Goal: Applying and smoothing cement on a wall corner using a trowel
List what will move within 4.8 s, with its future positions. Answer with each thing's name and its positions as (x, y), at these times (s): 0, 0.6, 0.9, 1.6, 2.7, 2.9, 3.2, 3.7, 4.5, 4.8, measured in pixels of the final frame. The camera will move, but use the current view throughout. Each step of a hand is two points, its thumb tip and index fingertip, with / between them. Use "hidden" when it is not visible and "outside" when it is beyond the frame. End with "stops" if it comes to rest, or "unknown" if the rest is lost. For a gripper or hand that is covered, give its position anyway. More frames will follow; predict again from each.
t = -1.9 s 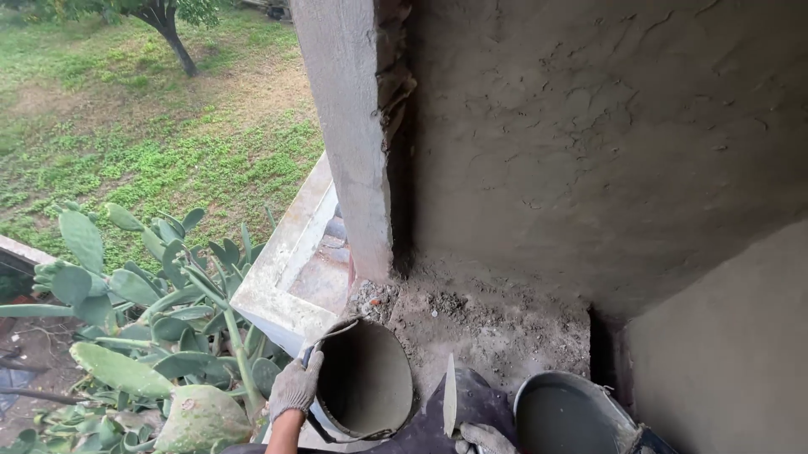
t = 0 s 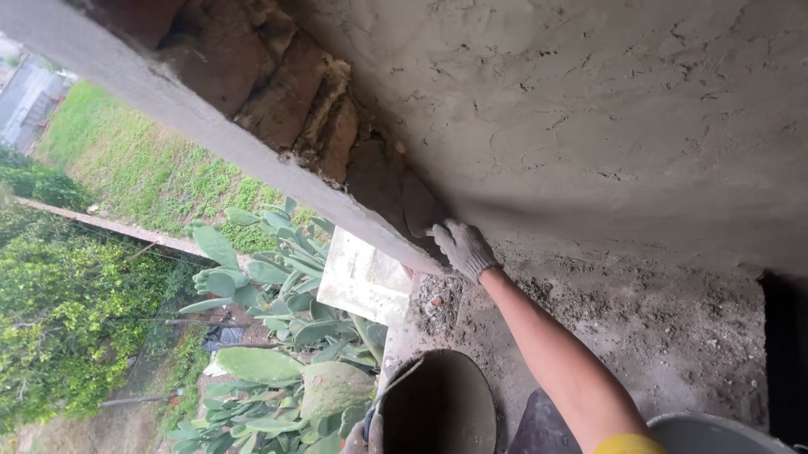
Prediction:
cement-coated mortar bucket: (436, 406) (435, 401) (429, 424) (403, 432) (399, 426) (400, 425) (395, 424) (401, 420) (410, 416) (413, 411)
metal trowel: (427, 214) (387, 223) (384, 375) (471, 406) (403, 425) (430, 434) (419, 411) (431, 428) (440, 428) (412, 427)
left hand: (376, 418)/(379, 423) (374, 395)/(369, 407) (372, 399)/(370, 414) (354, 394)/(357, 407) (367, 391)/(362, 398) (361, 390)/(359, 400) (365, 387)/(363, 396) (371, 380)/(366, 387) (374, 369)/(371, 376) (387, 369)/(381, 374)
right hand: (435, 224)/(440, 245) (376, 230)/(372, 243) (407, 395)/(425, 415) (480, 448)/outside (386, 427)/(392, 433) outside (408, 437)/(431, 444) outside (449, 436)/(464, 433) (402, 446)/outside

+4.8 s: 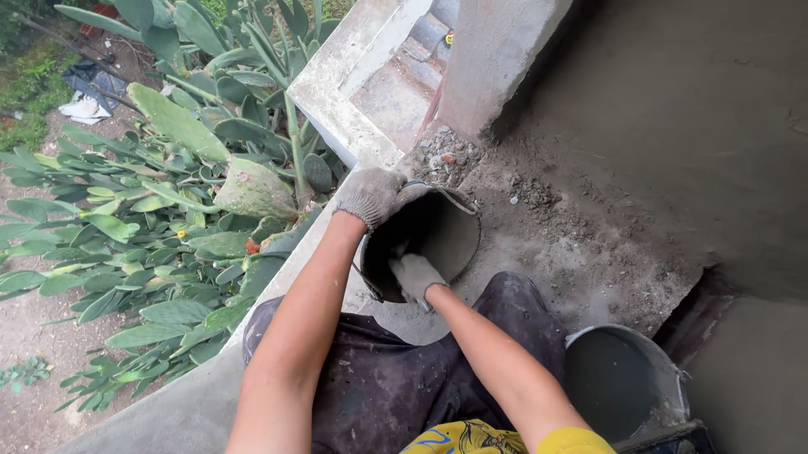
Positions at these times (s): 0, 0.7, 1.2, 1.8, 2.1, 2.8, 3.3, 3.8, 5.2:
metal trowel: (400, 253) (421, 241) (418, 263) (427, 253) (432, 249) (429, 264) (460, 254) (427, 269) (437, 251)
left hand: (416, 191)/(399, 194) (428, 192)/(400, 197) (417, 186)/(392, 195) (433, 197)/(407, 204) (433, 200)/(405, 206) (426, 202)/(397, 211) (422, 201)/(397, 209) (417, 201)/(393, 212) (427, 204)/(399, 214)
right hand: (387, 265)/(397, 280) (407, 250)/(409, 278) (406, 281)/(419, 299) (411, 260)/(417, 283) (412, 257)/(415, 279) (413, 277)/(420, 296) (431, 283)/(452, 297) (416, 275)/(427, 295) (422, 268)/(434, 275)

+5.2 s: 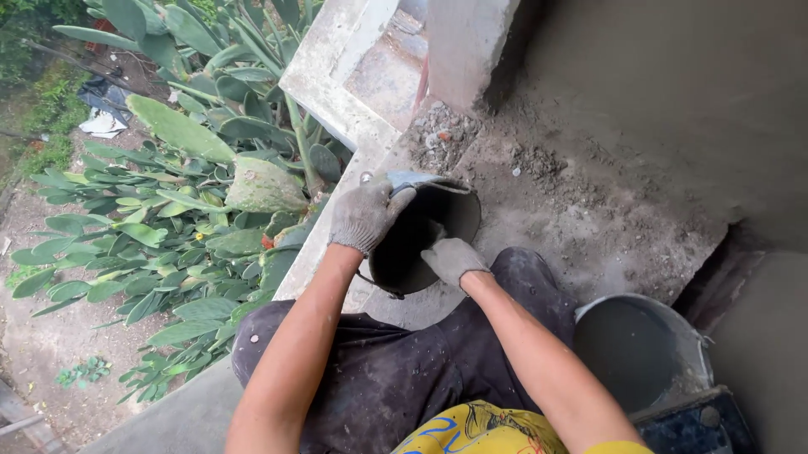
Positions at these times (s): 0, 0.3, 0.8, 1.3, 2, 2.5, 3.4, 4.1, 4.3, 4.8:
metal trowel: (437, 235) (427, 250) (440, 234) (443, 229) (431, 238) (426, 236) (409, 235) (408, 209) (404, 251) (405, 247)
left hand: (415, 190)/(389, 202) (408, 194)/(383, 204) (413, 191)/(389, 199) (410, 190)/(387, 194) (407, 189)/(384, 194) (413, 184)/(387, 192) (387, 174)/(369, 184) (390, 168)/(371, 180) (392, 166)/(371, 181) (410, 175)/(389, 185)
right hand: (422, 254)/(436, 259) (415, 283)/(429, 283) (425, 253)/(435, 255) (432, 248)/(442, 250) (422, 259)/(433, 259) (417, 256)/(428, 255) (418, 257)/(428, 259) (389, 208)/(388, 219) (411, 281)/(423, 288) (387, 256)/(399, 279)

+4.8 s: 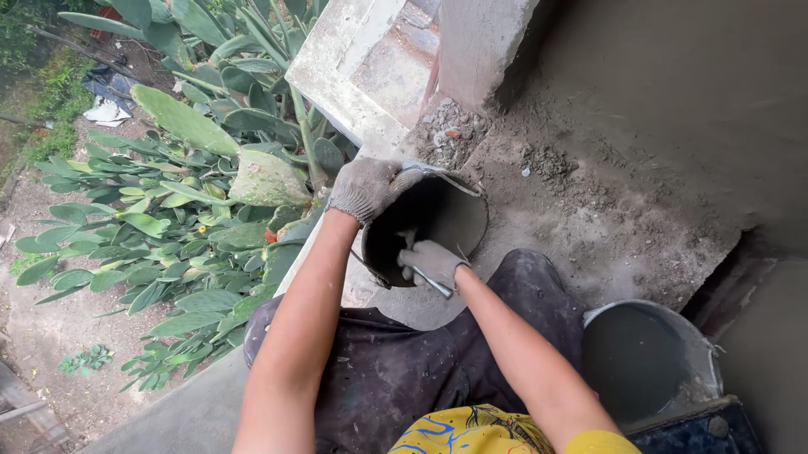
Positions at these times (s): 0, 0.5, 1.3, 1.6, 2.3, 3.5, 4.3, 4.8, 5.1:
cement-coated mortar bucket: (423, 224) (417, 229) (423, 226) (425, 230) (422, 237) (462, 205) (461, 197) (486, 195) (497, 195)
metal trowel: (410, 246) (425, 252) (436, 248) (435, 253) (450, 241) (515, 228) (526, 205) (601, 199) (572, 251)
left hand: (418, 173)/(397, 183) (413, 176)/(390, 187) (425, 169)/(401, 180) (442, 179)/(416, 186) (418, 182)/(387, 198) (392, 180)/(389, 201) (394, 174)/(390, 200) (429, 147)/(425, 168) (457, 145)/(444, 161)
right hand: (393, 255)/(404, 278) (404, 274)/(425, 290) (427, 266)/(439, 283) (415, 272)/(431, 286) (440, 269)/(457, 290) (523, 235)/(541, 237) (554, 214)/(575, 229) (618, 193)/(645, 203) (586, 252)/(613, 252)

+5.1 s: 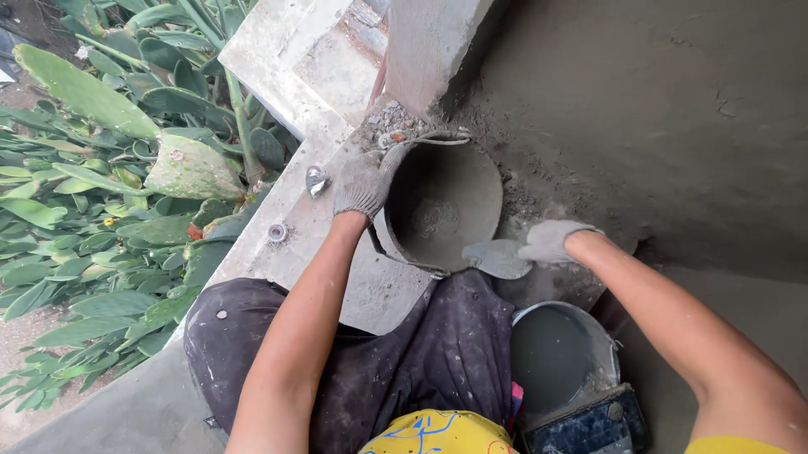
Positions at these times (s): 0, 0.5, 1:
cement-coated mortar bucket: (438, 203) (435, 202) (340, 126)
metal trowel: (505, 259) (525, 236) (548, 273)
left hand: (400, 152)/(387, 166) (390, 160)/(369, 184) (275, 153)/(284, 176)
right hand: (517, 260)/(540, 259) (498, 258)/(504, 281) (511, 299)/(515, 328)

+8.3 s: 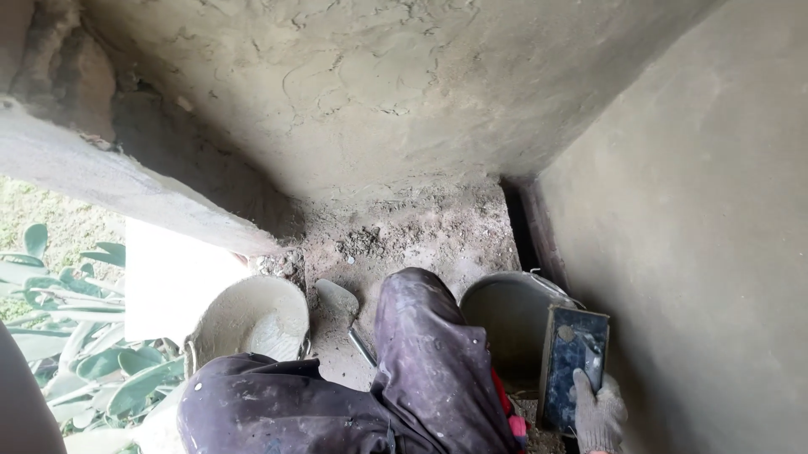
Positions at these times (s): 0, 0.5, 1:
right hand: (580, 370)/(586, 373) (580, 368)/(588, 371) (379, 279)/(383, 263)

